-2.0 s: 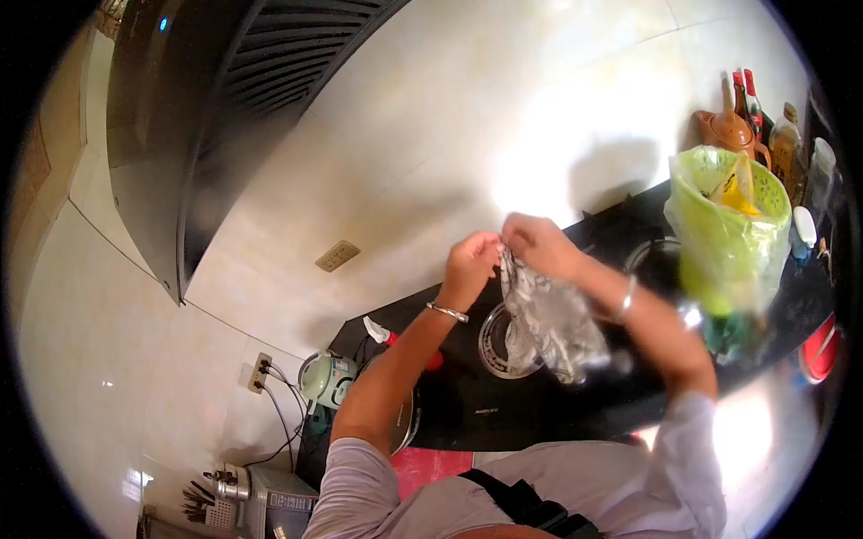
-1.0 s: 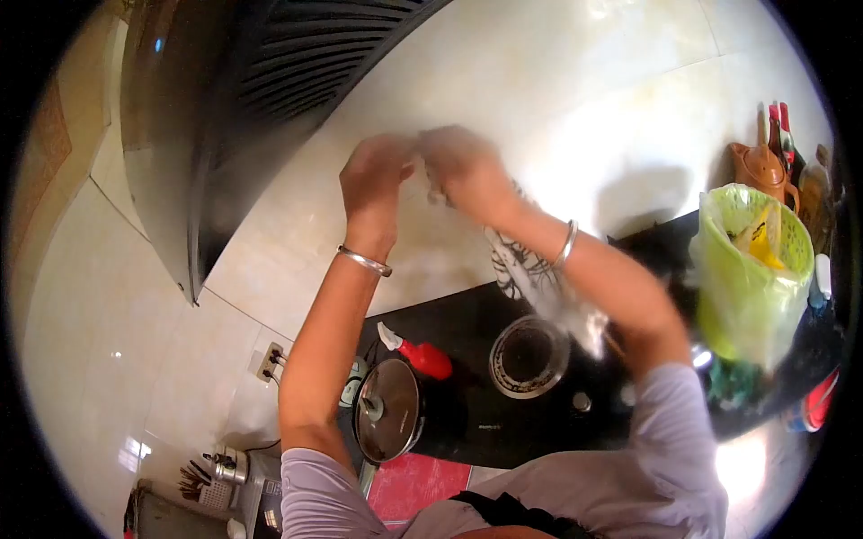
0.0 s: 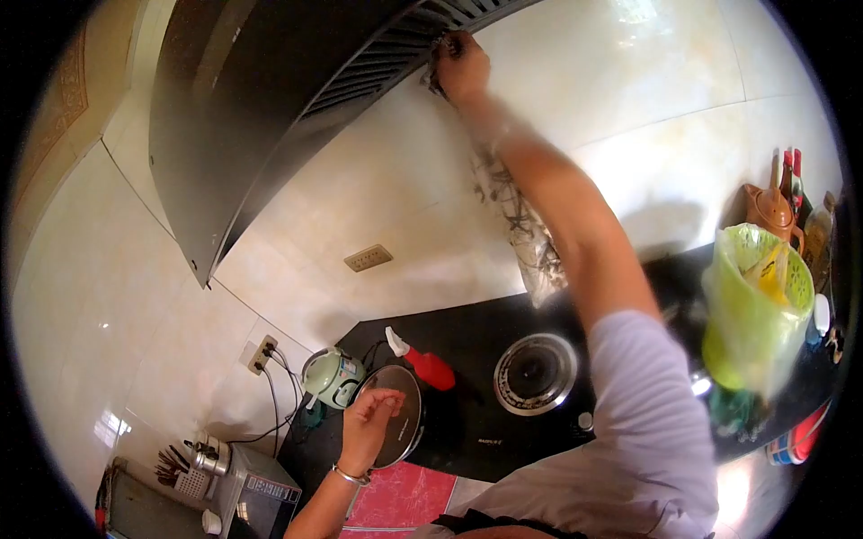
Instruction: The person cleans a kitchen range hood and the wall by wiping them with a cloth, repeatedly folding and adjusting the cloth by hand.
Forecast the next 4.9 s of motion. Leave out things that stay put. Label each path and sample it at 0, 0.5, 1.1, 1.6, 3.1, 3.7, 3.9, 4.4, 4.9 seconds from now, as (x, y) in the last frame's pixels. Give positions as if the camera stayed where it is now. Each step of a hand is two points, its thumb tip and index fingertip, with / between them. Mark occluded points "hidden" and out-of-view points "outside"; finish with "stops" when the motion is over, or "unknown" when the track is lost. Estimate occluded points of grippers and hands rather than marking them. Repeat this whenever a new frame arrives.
white cloth with black pattern: (522, 226) (502, 205) (507, 225) (513, 222) (491, 278) (493, 275) (495, 273) (519, 261) (537, 303)
left hand: (391, 401)/(398, 396) (387, 405)/(396, 404) (390, 410)/(399, 409) (381, 429)/(388, 425) (392, 456)/(399, 452) (403, 453)/(409, 449) (407, 451)/(413, 447) (427, 443)/(433, 439) (452, 267)/(453, 263)
right hand: (442, 42)/(449, 40) (439, 42)/(447, 42) (443, 42)/(448, 41) (439, 43)/(445, 45) (370, 39)/(370, 36) (370, 47)/(354, 42) (369, 47)/(353, 41) (385, 80)/(374, 68) (442, 151)/(432, 143)

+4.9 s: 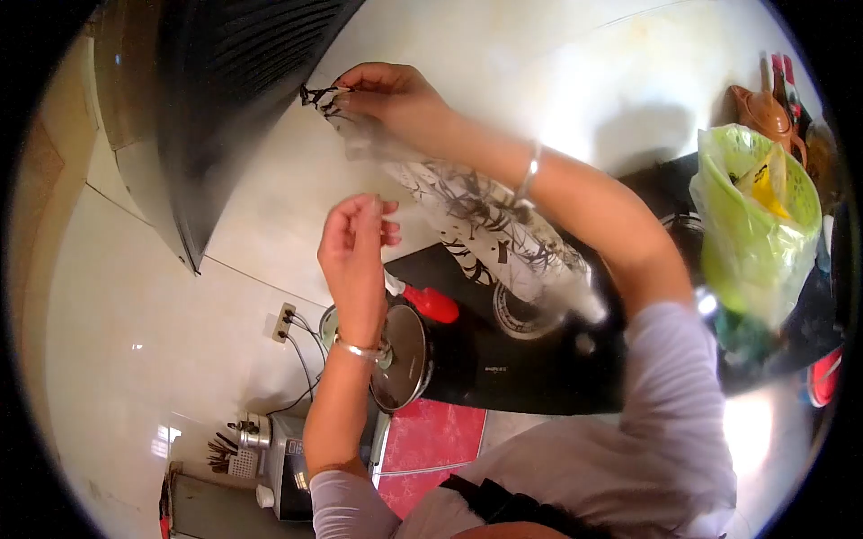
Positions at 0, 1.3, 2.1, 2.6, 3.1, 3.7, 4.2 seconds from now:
white cloth with black pattern: (475, 222) (504, 243) (456, 135) (456, 162) (506, 76) (466, 159) (468, 166)
left hand: (370, 203)/(379, 199) (354, 160)/(358, 155) (367, 327)/(373, 321) (371, 334)/(378, 331) (379, 328)/(387, 324) (370, 338)/(377, 334) (376, 345)/(384, 341)
right hand: (342, 101)/(335, 96) (380, 122)/(377, 122) outside (347, 2)/outside (343, 8)/(348, 2) outside (346, 2)/outside

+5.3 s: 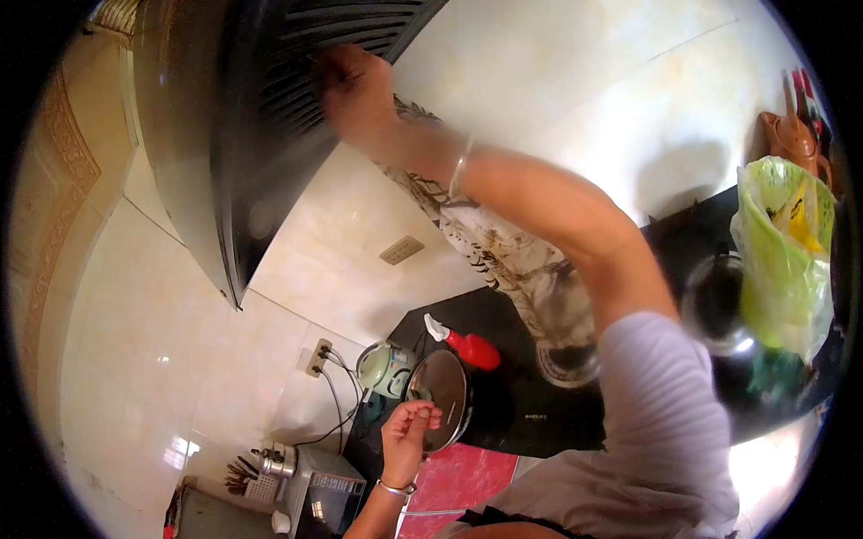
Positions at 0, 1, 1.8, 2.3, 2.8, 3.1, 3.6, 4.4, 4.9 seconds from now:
white cloth with black pattern: (496, 249) (486, 240) (528, 292) (547, 321) (539, 309) (534, 298) (513, 321) (520, 319) (510, 316)
left hand: (423, 410)/(432, 407) (433, 406)/(441, 401) (442, 320)/(448, 314) (487, 265)/(494, 263) (463, 258)/(461, 250) (511, 277)/(517, 275) (467, 245)/(473, 246) (462, 229)/(465, 230) (445, 216)/(457, 216)
right hand: (324, 67)/(319, 63) (307, 83)/(296, 75) (433, 175)/(425, 166) (470, 209)/(466, 204) (494, 204)/(496, 205) (492, 207)/(493, 209) (486, 257)/(479, 241) (471, 225)/(469, 219) (464, 224)/(458, 212)

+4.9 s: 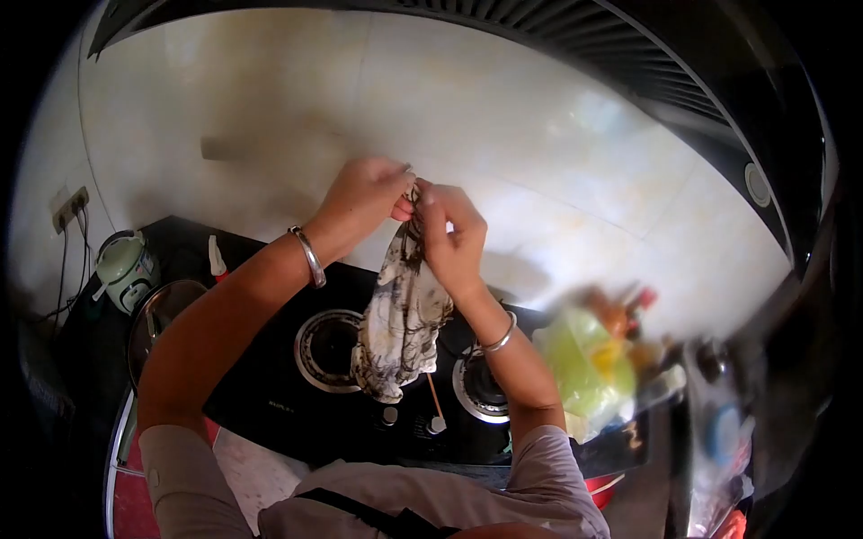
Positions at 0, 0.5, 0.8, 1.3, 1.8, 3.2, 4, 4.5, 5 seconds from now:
white cloth with black pattern: (402, 307) (408, 281) (426, 239) (439, 196) (429, 194) (422, 187) (430, 194) (432, 182) (425, 186)
left hand: (417, 177)/(415, 184) (429, 143)/(429, 136) (401, 183)/(405, 178) (309, 275)/(317, 270) (272, 290)/(284, 285) (258, 317)/(274, 311) (235, 325)/(252, 315) (243, 339)/(262, 327) (226, 355)/(245, 341)
right hand: (424, 198)/(423, 183) (448, 153)/(444, 153) (495, 74)/(488, 76) (498, 30)/(498, 30) (494, 24)/(491, 31) (501, 28)/(497, 27) (496, 29)/(489, 27) (491, 38)/(496, 28) (488, 27)/(491, 22)

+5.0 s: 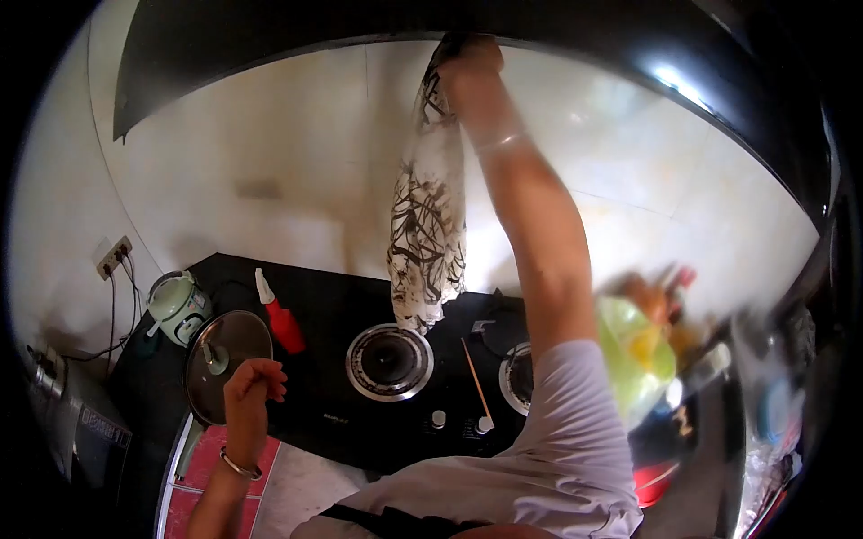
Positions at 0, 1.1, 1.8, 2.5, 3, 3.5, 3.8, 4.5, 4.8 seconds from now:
white cloth with black pattern: (427, 209) (436, 215) (410, 179) (456, 244) (436, 250) (410, 265) (426, 280) (435, 300) (449, 304)
left hand: (263, 382)/(276, 370) (226, 398)/(241, 385) (327, 156)/(333, 163) (428, 187)/(426, 179) (394, 193)/(394, 196) (368, 187)/(371, 190) (381, 200)/(385, 200) (381, 208)/(380, 204) (388, 200)/(391, 200)
right hand: (452, 38)/(456, 31) (483, 28)/(474, 18) (397, 59)/(393, 56) (452, 128)/(451, 134) (438, 169)/(440, 168) (403, 210)/(400, 203) (414, 207)/(409, 200) (407, 207)/(415, 195) (402, 215)/(409, 196)

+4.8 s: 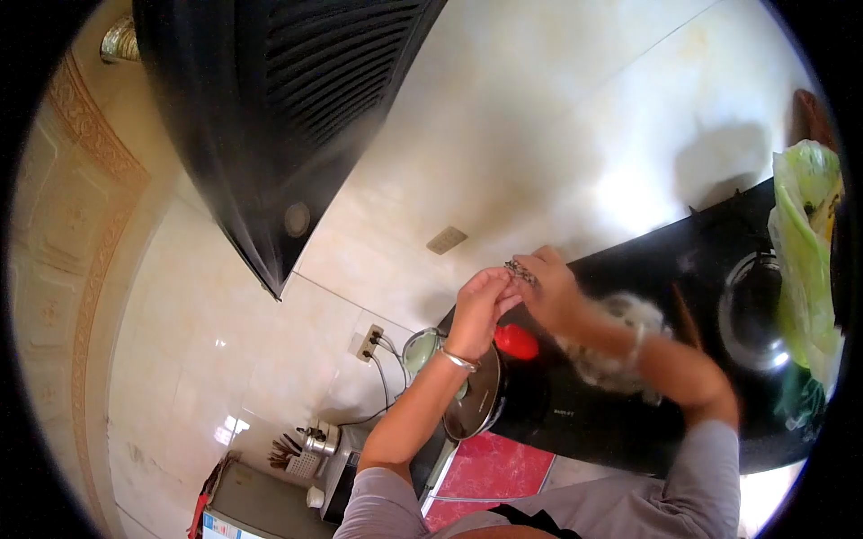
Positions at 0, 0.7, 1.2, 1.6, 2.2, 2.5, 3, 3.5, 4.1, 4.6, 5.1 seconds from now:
white cloth with black pattern: (600, 353) (598, 343) (591, 332) (597, 333) (616, 337) (623, 344) (615, 282) (680, 147) (561, 164) (577, 184) (619, 107)
left hand: (504, 276)/(508, 272) (500, 263)/(496, 256) (486, 255)/(488, 253) (486, 241)/(487, 239) (500, 235)/(505, 230) (500, 226)/(506, 226) (469, 188)/(474, 176) (460, 295)/(465, 284) (452, 329)/(457, 316) (455, 347)/(460, 335) (446, 365)/(450, 355)
right hand: (524, 282)/(520, 260) (517, 262)/(516, 252) (516, 262)/(516, 240) (516, 249)/(516, 232) (526, 239)/(527, 222) (533, 236)/(532, 219) (496, 118)/(488, 106) outside outside outside (413, 3)/outside

